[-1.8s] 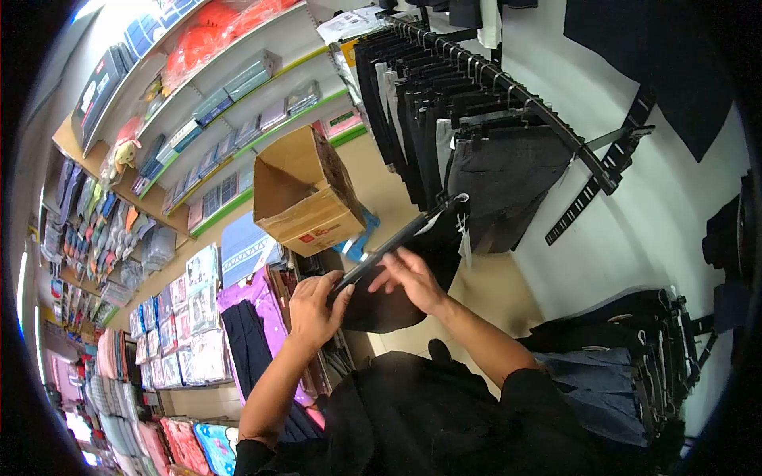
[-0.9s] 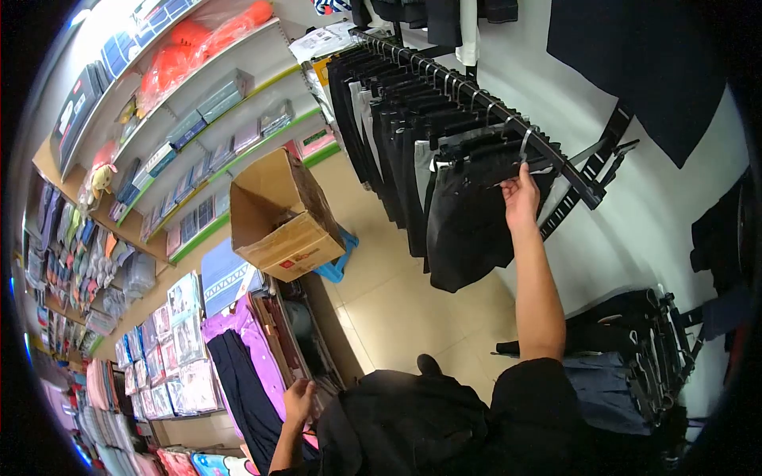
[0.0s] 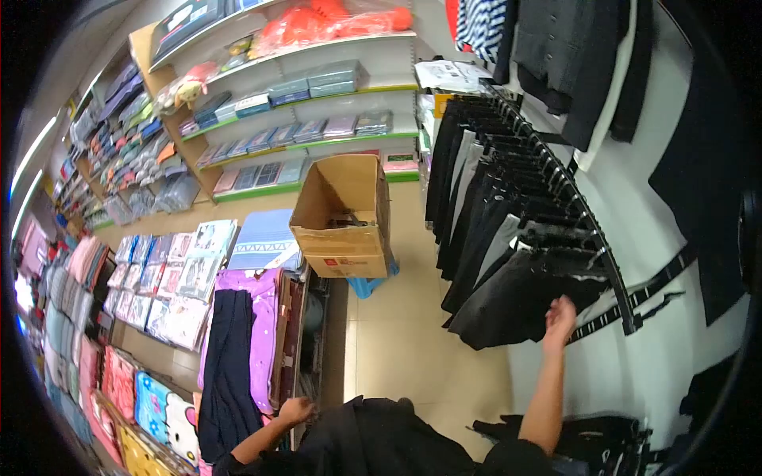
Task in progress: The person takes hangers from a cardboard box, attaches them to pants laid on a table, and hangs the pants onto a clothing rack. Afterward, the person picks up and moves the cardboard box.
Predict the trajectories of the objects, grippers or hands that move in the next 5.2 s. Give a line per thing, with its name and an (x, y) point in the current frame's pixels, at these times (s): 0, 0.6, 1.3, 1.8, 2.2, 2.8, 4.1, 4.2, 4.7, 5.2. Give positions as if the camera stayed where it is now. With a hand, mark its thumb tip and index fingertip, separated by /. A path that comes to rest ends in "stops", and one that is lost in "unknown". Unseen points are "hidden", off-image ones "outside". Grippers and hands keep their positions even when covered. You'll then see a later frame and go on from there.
black clip hanger: (345, 221) (345, 221) (345, 221) (345, 221) (345, 221) (350, 216) (333, 223) (335, 212) (259, 222) (197, 370)
left hand: (314, 405)/(309, 404) (295, 435)/(294, 439) (274, 372)/(277, 375) (264, 349)/(269, 353) (259, 292)/(263, 298) (267, 295)/(270, 300) (280, 329)/(287, 333) (285, 349)/(292, 352) (287, 417)/(291, 419) (206, 400)/(202, 402)
right hand: (568, 299)/(562, 296) (436, 418)/(439, 420) (387, 331)/(388, 335) (335, 204)/(335, 207) (344, 245)/(346, 247) (355, 231)/(363, 226) (337, 235)/(343, 231) (336, 221)/(341, 216) (253, 226)/(257, 222) (195, 370)/(199, 375)

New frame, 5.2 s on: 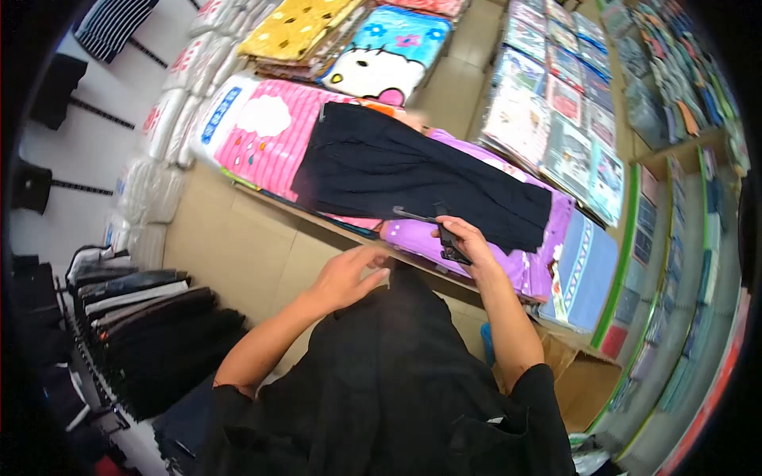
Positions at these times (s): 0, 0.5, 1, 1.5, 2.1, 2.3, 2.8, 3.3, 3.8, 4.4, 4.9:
black clip hanger: (445, 236) (370, 196) (320, 163) (255, 148) (246, 159) (252, 142) (288, 133) (289, 133) (307, 150) (336, 142) (311, 123)
navy blue pants: (405, 173) (405, 173) (405, 173) (385, 193) (375, 188) (376, 186) (417, 170) (421, 168) (376, 190) (412, 174) (411, 163)
left hand: (387, 274)/(385, 257) (367, 208)/(363, 182) (299, 157)/(300, 137) (249, 151)/(242, 142) (240, 161)/(234, 151) (246, 140)/(241, 136) (280, 134)/(275, 132) (284, 134)/(278, 128) (278, 177)/(265, 154) (295, 168)/(291, 161) (312, 144)/(315, 158)
right hand: (448, 223)/(438, 219) (368, 181)/(361, 182) (317, 146)/(313, 152) (336, 123)/(338, 119) (319, 115)/(322, 111) (317, 119)/(316, 116) (312, 125)/(308, 120) (306, 126)/(302, 119) (317, 114)/(316, 106) (353, 92)/(365, 80) (299, 171)/(309, 150)

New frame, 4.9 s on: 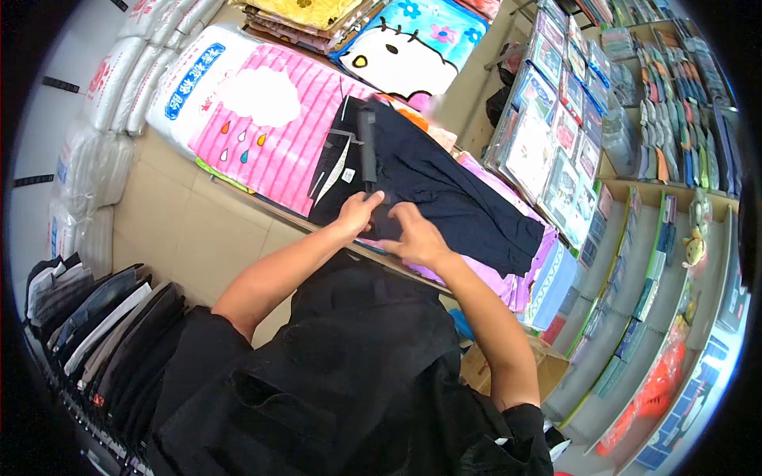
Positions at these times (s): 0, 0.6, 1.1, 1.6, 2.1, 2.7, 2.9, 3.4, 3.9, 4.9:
black clip hanger: (368, 151) (347, 190) (341, 187) (346, 187) (349, 187) (366, 186) (378, 199) (431, 229) (513, 330) (591, 458)
navy blue pants: (441, 190) (441, 196) (443, 196) (442, 194) (442, 196) (434, 183) (430, 186) (473, 211) (533, 301) (547, 441)
left hand: (382, 192)/(378, 205) (363, 199)/(363, 224) (344, 196)/(344, 221) (355, 196)/(352, 219) (359, 195)/(356, 219) (329, 223)/(324, 208) (338, 197)/(339, 170) (386, 211)/(400, 193) (497, 322)/(506, 310) (575, 466)/(568, 454)
right hand: (385, 245)/(394, 215) (385, 226)/(386, 217) (392, 210)/(396, 201) (395, 213)/(392, 204) (390, 218)/(384, 210) (423, 217)/(425, 207) (442, 229)/(444, 218) (504, 268)/(508, 261) (545, 380)/(548, 367) (498, 444)/(511, 427)

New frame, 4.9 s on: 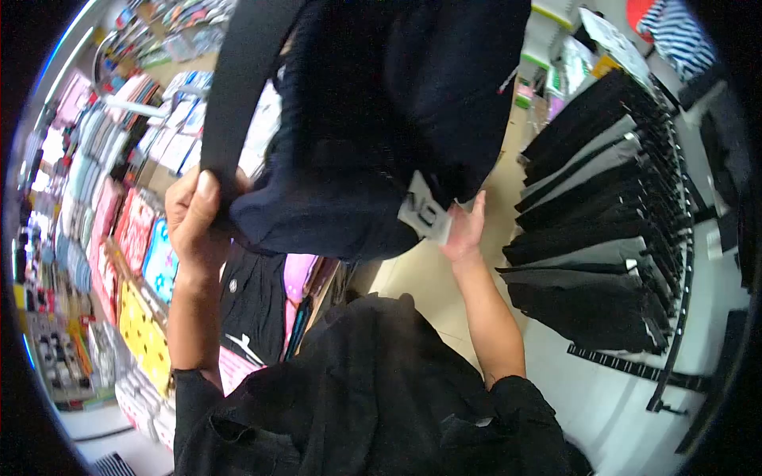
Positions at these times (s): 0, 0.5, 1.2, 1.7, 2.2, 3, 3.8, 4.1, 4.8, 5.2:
black clip hanger: (244, 71) (402, 41) (532, 235) (559, 303) (611, 357) (641, 353) (643, 350) (643, 350) hidden hidden
navy blue pants: (387, 131) (456, 134) (483, 252) (501, 300) (550, 345) (577, 345) (563, 330) stops
left hand: (200, 175)/(234, 180) (326, 108)/(334, 127) (512, 237)/(490, 225) (475, 244)/(472, 235) (390, 254)/(382, 260) (376, 270)/(368, 272) (320, 290)/(321, 292) (303, 291)/(303, 296) (319, 223)/(322, 224) (326, 193)/(327, 196)
right hand: (483, 190)/(438, 177) (518, 221)/(491, 222) (554, 247)/(542, 229) (581, 311)/(572, 301) (619, 357)/(614, 355) (652, 352)/(649, 349) (466, 351)/(462, 353) (466, 316)/(461, 318) (483, 160)/(482, 161) (455, 112)/(454, 114)

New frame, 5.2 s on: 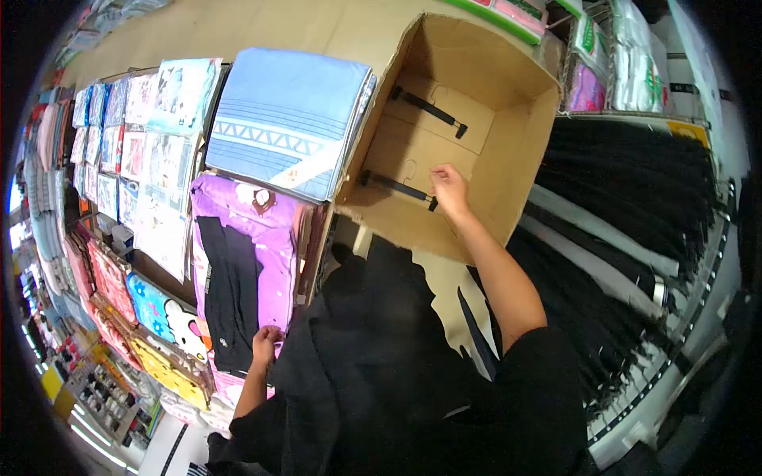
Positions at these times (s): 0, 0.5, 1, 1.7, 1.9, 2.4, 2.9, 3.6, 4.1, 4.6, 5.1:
black clip hanger: (429, 109) (432, 110) (427, 142) (414, 166) (433, 136) (266, 249) (223, 355) (213, 390) (205, 404) (205, 431) (208, 431)
left hand: (275, 329)/(278, 330) (288, 317)/(293, 318) (295, 334)/(299, 334) (313, 372)/(315, 368) (336, 389)/(336, 384) (340, 413)/(341, 411) (301, 431)/(300, 429) (266, 434)/(266, 432) (212, 454)/(204, 449) (208, 459)/(201, 452) (213, 462)/(206, 456)
right hand: (433, 173)/(431, 173) (427, 129)/(435, 113) (426, 142)/(432, 142) (406, 174)/(422, 171) (418, 149)/(437, 143) (262, 290)/(273, 281) (229, 374)/(233, 370) (220, 405)/(218, 400) (216, 421)/(215, 416) (220, 432)/(215, 425) (219, 426)/(209, 423)

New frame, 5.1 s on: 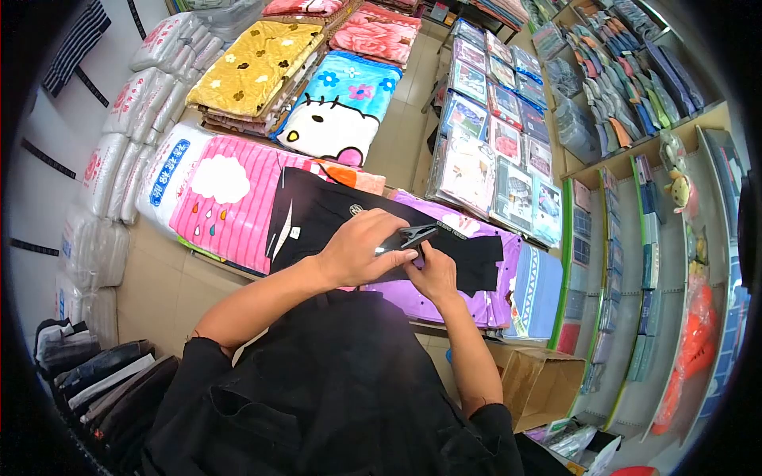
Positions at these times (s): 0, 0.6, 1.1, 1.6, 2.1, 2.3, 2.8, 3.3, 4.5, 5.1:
black clip hanger: (413, 242) (412, 252) (403, 255) (387, 255) (280, 241) (255, 246) (234, 247) (229, 251) (285, 230) (270, 236)
black pants with round logo: (333, 220) (333, 220) (333, 220) (333, 220) (333, 220) (333, 220) (333, 220) (277, 219) (292, 222) (273, 231)
left hand: (411, 258)/(403, 229) (409, 269)/(405, 243) (401, 273)/(398, 244) (382, 268)/(381, 241) (286, 249)/(280, 232) (259, 253)/(251, 240) (237, 260)/(231, 249) (233, 262)/(225, 251) (285, 238)/(279, 233) (271, 253)/(260, 231)
right hand: (409, 263)/(415, 244) (406, 269)/(411, 255) (400, 270)/(403, 260) (382, 268)/(383, 247) (362, 270)/(363, 263) (340, 256)/(339, 250) (300, 205)/(296, 192) (293, 186)/(299, 178) (310, 225)/(306, 218) (315, 222)/(314, 215)

